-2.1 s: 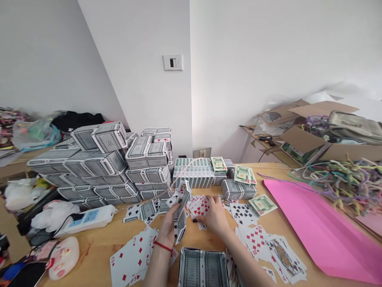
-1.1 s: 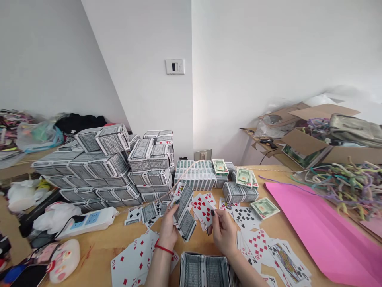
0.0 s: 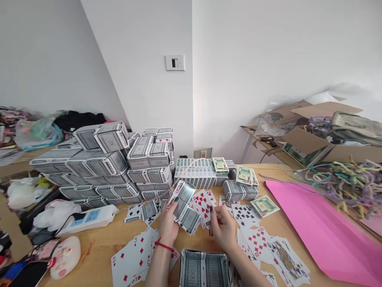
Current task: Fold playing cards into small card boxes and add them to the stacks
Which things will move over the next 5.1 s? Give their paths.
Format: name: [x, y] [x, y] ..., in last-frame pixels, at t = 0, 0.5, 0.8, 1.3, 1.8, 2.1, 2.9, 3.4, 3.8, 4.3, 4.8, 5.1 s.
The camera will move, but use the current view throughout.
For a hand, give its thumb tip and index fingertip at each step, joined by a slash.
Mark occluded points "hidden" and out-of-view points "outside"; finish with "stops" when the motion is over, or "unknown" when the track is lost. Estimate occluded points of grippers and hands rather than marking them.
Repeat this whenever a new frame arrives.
folded playing-card panel: [186, 207] [187, 206] [187, 207] [190, 210] [193, 214] [193, 215] [197, 218] [199, 219] [198, 218] [202, 223] stops
left hand: [178, 202]/[175, 196] [178, 201]/[175, 198] [178, 201]/[176, 196] [179, 202]/[178, 195] [184, 204]/[183, 197] [185, 205]/[185, 197] [189, 207]/[189, 197] [190, 208]/[192, 199] [189, 206]/[189, 199] [195, 210]/[197, 201] stops
right hand: [212, 212]/[212, 218] [211, 207]/[212, 213] [208, 208]/[208, 215] [210, 209]/[214, 221] [210, 208]/[210, 217] [210, 207]/[210, 215] [209, 206]/[212, 215] [209, 206]/[213, 218] [210, 209]/[211, 219] [207, 209]/[210, 217] [204, 209]/[208, 216] [202, 213]/[210, 218]

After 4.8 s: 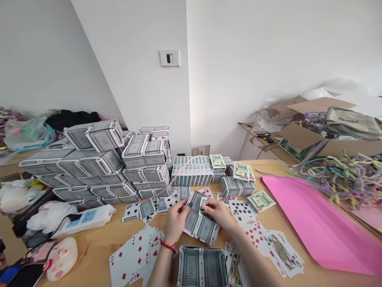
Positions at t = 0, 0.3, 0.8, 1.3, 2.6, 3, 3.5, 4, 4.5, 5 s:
folded playing-card panel: [199, 218] [199, 218] [199, 219] [200, 222] [199, 219] [198, 213] [198, 210] [197, 210] [182, 196] [185, 195]
left hand: [191, 206]/[191, 197] [191, 206]/[192, 198] [192, 207]/[193, 199] [192, 208]/[194, 199] [190, 206]/[191, 197] [186, 203]/[185, 190] [188, 206]/[188, 196] [187, 202]/[184, 193] [179, 201]/[180, 199] [181, 200]/[183, 198]
right hand: [201, 207]/[206, 213] [200, 211]/[207, 215] [202, 210]/[206, 217] [202, 210]/[205, 220] [200, 205]/[200, 208] [207, 201]/[207, 198] [209, 200]/[208, 187] [211, 197]/[209, 190] [208, 201]/[209, 191] [204, 201]/[205, 190]

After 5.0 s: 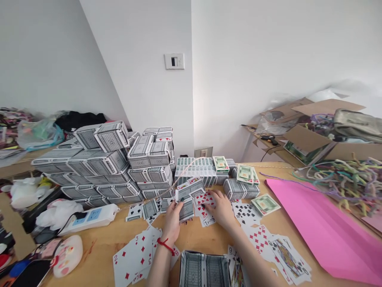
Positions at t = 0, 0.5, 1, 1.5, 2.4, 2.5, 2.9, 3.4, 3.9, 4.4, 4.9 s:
folded playing-card panel: [188, 196] [187, 195] [182, 196] [189, 196] [189, 197] [189, 197] [191, 201] [193, 202] [193, 201] [192, 200] [196, 202]
red hearts playing card: [205, 201] [203, 205] [207, 203] [205, 209] [205, 212] [205, 212] [204, 215] [206, 217] [207, 213] [203, 210] [202, 212]
left hand: [185, 201]/[186, 199] [183, 202]/[182, 202] [182, 202]/[186, 196] [184, 202]/[184, 203] [182, 200]/[184, 202] [182, 200]/[184, 202] [184, 202]/[185, 206] [185, 203]/[186, 207] [185, 202]/[186, 209] [182, 202]/[184, 208] [185, 202]/[187, 209]
right hand: [207, 203]/[208, 192] [206, 210]/[211, 200] [211, 204]/[213, 208] [209, 206]/[209, 213] [208, 209]/[207, 215] [207, 209]/[206, 214] [206, 212]/[206, 215] [208, 215]/[207, 217] [209, 210]/[209, 214] [206, 207]/[211, 214] [201, 210]/[205, 216]

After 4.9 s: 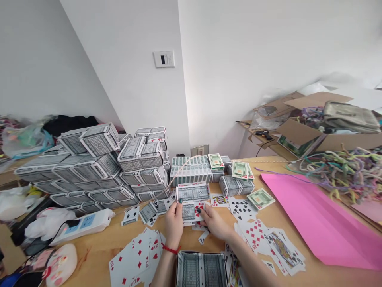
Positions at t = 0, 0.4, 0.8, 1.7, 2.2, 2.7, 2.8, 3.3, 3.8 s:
folded playing-card panel: [192, 202] [193, 202] [193, 202] [197, 194] [198, 217] [196, 223] stops
left hand: [181, 203]/[184, 209] [183, 203]/[184, 211] [183, 203]/[186, 211] [185, 205]/[185, 198] [183, 204]/[185, 197] [186, 206]/[187, 205] [186, 207]/[187, 206] [186, 206]/[187, 206] [186, 205]/[190, 204]
right hand: [197, 209]/[201, 215] [196, 210]/[197, 216] [194, 211]/[196, 217] [202, 203]/[207, 219] [210, 199]/[203, 199] [202, 206]/[204, 203] [202, 207]/[204, 206] [202, 207]/[203, 210] [203, 206]/[206, 207]

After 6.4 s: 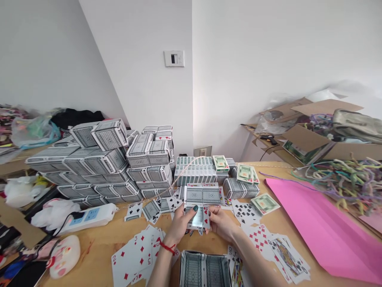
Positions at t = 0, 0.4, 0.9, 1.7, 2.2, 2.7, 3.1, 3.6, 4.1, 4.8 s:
folded playing-card panel: [200, 203] [201, 204] [201, 203] [202, 206] [199, 201] [196, 204] [194, 208] [193, 215] [190, 211] [191, 208]
left hand: [197, 208]/[197, 205] [198, 208]/[199, 202] [201, 213]/[199, 202] [200, 214]/[199, 206] [191, 203]/[196, 203] [179, 199]/[187, 190] [178, 199]/[190, 190] [176, 198]/[188, 199] [175, 200]/[181, 201] [173, 196]/[179, 185]
right hand: [207, 214]/[205, 219] [203, 213]/[202, 221] [199, 212]/[202, 220] [197, 221]/[200, 224] [199, 215]/[201, 217] [202, 209]/[199, 211] [196, 215]/[193, 211] [195, 222]/[193, 222] [195, 217]/[194, 213] [204, 208]/[202, 208]

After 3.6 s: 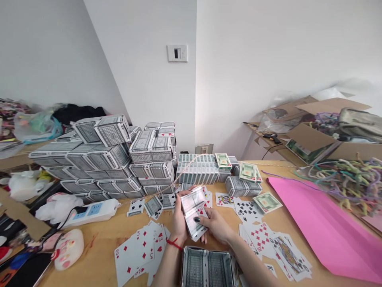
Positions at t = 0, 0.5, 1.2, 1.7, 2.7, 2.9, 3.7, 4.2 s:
folded playing-card panel: [195, 212] [192, 208] [193, 205] [189, 208] [194, 203] [195, 203] [178, 192] [187, 195]
open playing-card box: [207, 269] [207, 269] [207, 269] [207, 269] [207, 269] [207, 269] [209, 236] [210, 221]
left hand: [179, 195]/[190, 196] [177, 197]/[184, 198] [175, 192]/[181, 182] [181, 199]/[179, 184] [193, 206]/[192, 192] [194, 206]/[191, 193] [176, 202]/[172, 199] [184, 203]/[179, 191]
right hand: [197, 218]/[195, 219] [197, 214]/[196, 210] [206, 205]/[204, 206] [199, 215]/[200, 212] [202, 206]/[203, 202] [203, 205]/[203, 198] unknown

